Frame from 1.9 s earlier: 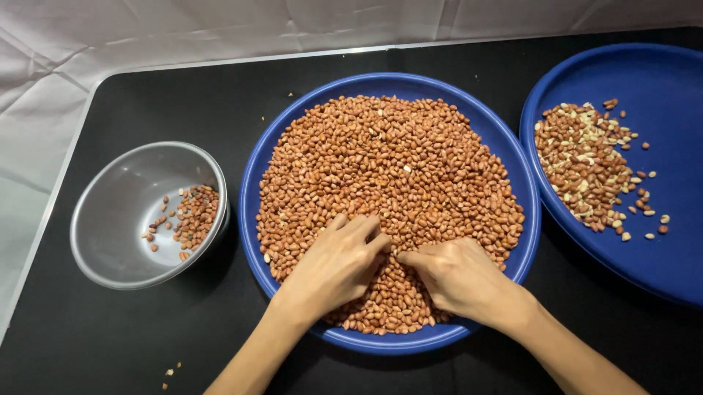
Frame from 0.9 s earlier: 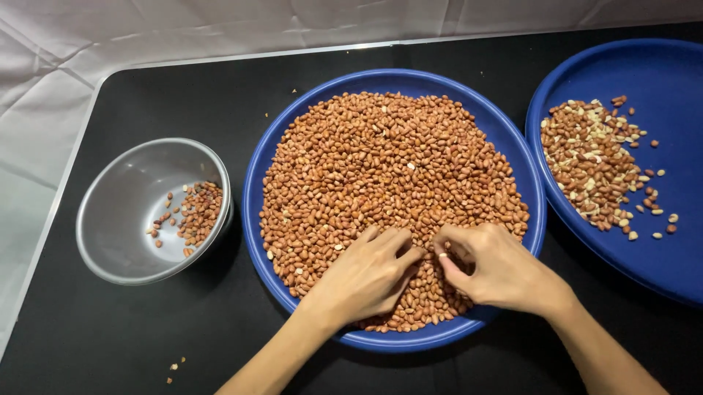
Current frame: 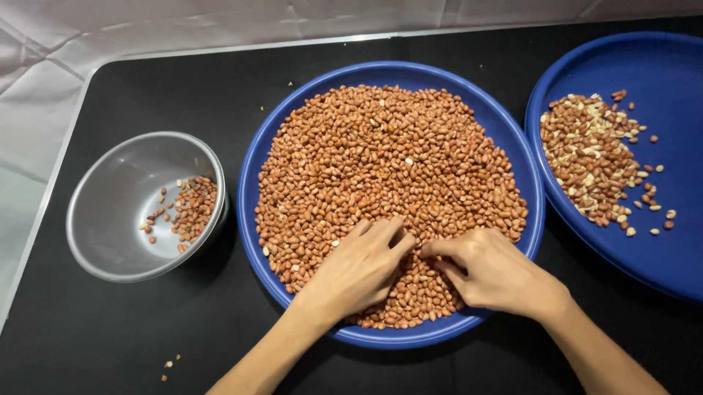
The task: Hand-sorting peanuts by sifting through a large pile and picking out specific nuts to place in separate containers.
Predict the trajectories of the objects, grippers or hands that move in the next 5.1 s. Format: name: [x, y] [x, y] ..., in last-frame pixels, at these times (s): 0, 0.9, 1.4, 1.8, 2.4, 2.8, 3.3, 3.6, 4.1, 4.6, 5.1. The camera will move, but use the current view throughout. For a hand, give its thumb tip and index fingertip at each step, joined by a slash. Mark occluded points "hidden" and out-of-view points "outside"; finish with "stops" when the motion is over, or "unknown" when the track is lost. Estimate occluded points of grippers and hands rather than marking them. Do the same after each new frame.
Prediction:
left hand: [388, 270]/[410, 243] [369, 245]/[369, 244] [386, 300]/[387, 293] [388, 281]/[402, 263] [301, 222]/[332, 203] [299, 205]/[306, 201] [317, 217]/[318, 214] [311, 218]/[314, 208] [360, 244]/[386, 235] [414, 265]/[416, 255] [351, 205]/[355, 188]
right hand: [445, 265]/[422, 255] [422, 273]/[422, 279] [438, 280]/[443, 277] [412, 272]/[436, 284] [442, 274]/[447, 286] [419, 266]/[411, 287] [416, 275]/[409, 290] [415, 277]/[410, 291] [419, 264]/[415, 276] [418, 263]/[408, 280] [440, 212]/[447, 247]

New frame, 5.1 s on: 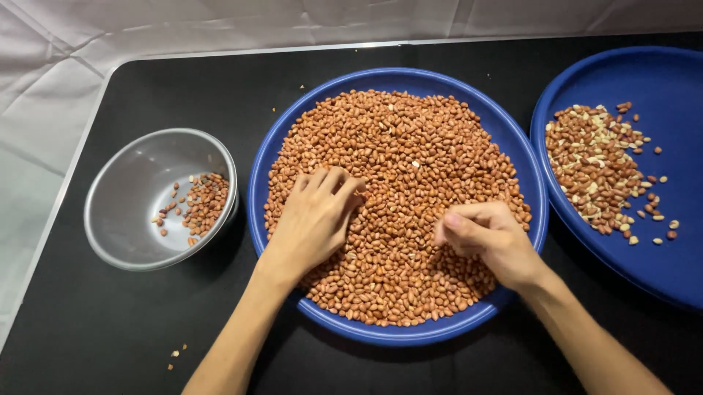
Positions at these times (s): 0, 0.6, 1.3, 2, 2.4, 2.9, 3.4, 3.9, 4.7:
left hand: [359, 204]/[364, 189] [364, 220]/[370, 208] [408, 248]/[429, 233] [356, 147]/[345, 148] [357, 138]/[346, 108] [348, 119]/[335, 108] [379, 117]/[381, 131] [367, 99]/[400, 134] [394, 144]/[390, 168]
right hand: [446, 213]/[452, 248] [417, 207]/[394, 184] [417, 222]/[419, 239] [579, 148]/[594, 165] [605, 148]/[593, 135] [470, 139]/[467, 121] [409, 123]/[404, 139] [436, 121]/[415, 140] [479, 190]/[418, 187]

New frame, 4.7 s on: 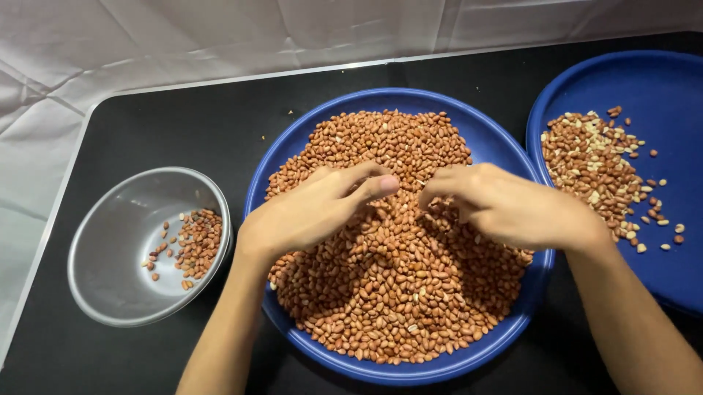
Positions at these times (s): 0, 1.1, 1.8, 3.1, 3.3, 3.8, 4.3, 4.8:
left hand: [393, 178]/[389, 199] [387, 268]/[419, 248] [366, 254]/[404, 242] [386, 220]/[404, 204] [385, 221]/[403, 204] [386, 222]/[405, 197] [388, 228]/[405, 206] [332, 209]/[341, 189]
right hand: [484, 214]/[419, 213] [440, 219]/[456, 218] [436, 209]/[448, 214] [433, 223]/[411, 220] [435, 241]/[421, 230] [428, 236]/[408, 231] [432, 234]/[411, 234] [414, 207]/[407, 202]

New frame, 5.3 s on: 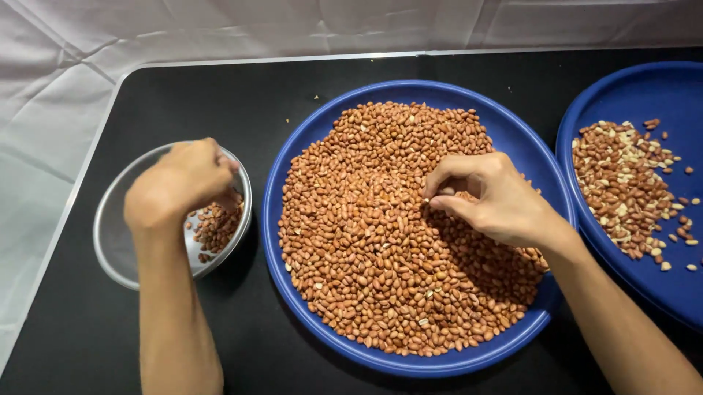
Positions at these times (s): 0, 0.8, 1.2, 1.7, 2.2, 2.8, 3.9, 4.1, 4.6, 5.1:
left hand: [216, 182]/[230, 193] [141, 137]/[150, 139] [217, 135]/[218, 126] [390, 231]/[412, 189] [411, 196]/[416, 185] [368, 173]/[373, 157] [433, 255]/[434, 220] [454, 304]/[457, 246] [415, 251]/[423, 215] [425, 171]/[439, 153]
right hand: [430, 202]/[426, 202] [247, 197]/[240, 198] [272, 182]/[271, 183] [426, 228]/[416, 209] [447, 203]/[438, 203] [432, 257]/[412, 252] [473, 221]/[461, 219] [471, 217]/[466, 218] [476, 218]/[476, 218] [490, 201]/[477, 202]

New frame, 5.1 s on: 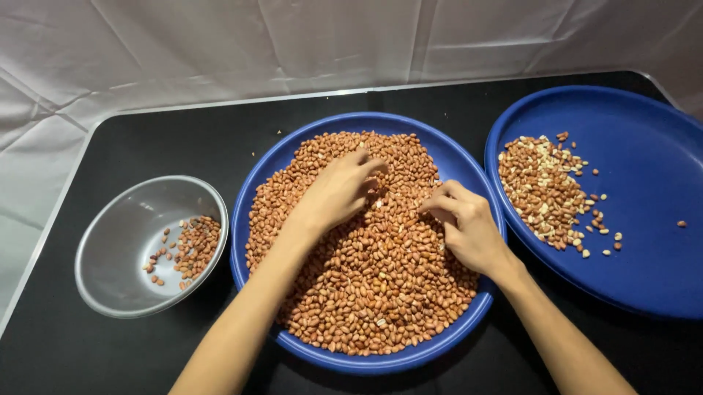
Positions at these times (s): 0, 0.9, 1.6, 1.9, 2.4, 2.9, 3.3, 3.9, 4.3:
left hand: [376, 188]/[386, 172] [431, 212]/[442, 191] [370, 211]/[372, 204] [238, 217]/[234, 215] [256, 238]/[260, 219] [298, 241]/[312, 226] [325, 226]/[336, 207] [367, 295]/[391, 278] [364, 290]/[389, 280]
right hand: [430, 208]/[419, 210] [438, 199]/[442, 176] [441, 198]/[433, 196] [436, 204]/[428, 203] [433, 205]/[426, 204] [423, 220]/[414, 216] [432, 223]/[412, 228] [429, 255]/[420, 252] [439, 268]/[443, 275]

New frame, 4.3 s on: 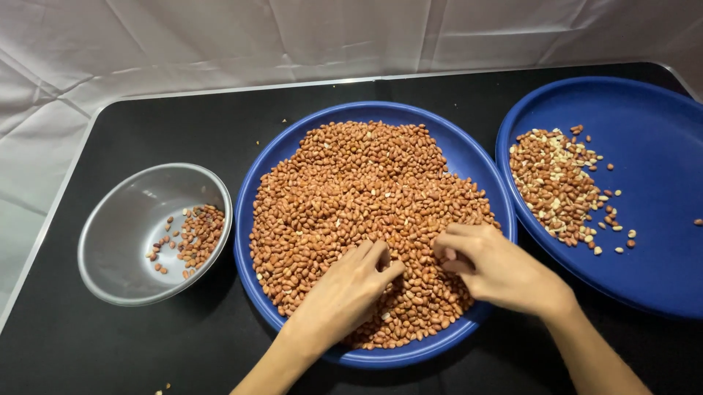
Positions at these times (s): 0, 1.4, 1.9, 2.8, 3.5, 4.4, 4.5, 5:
left hand: [368, 283]/[394, 273] [410, 275]/[414, 251] [405, 273]/[396, 265] [399, 271]/[406, 257] [402, 271]/[405, 249] [447, 336]/[453, 302] [435, 326]/[457, 307] [425, 298]/[449, 279]
right hand: [446, 262]/[449, 270] [417, 265]/[412, 256] [408, 267]/[411, 263] [408, 272]/[404, 259] [405, 270]/[408, 260] [553, 170]/[553, 168] [573, 172]/[571, 153] [475, 199]/[459, 191]

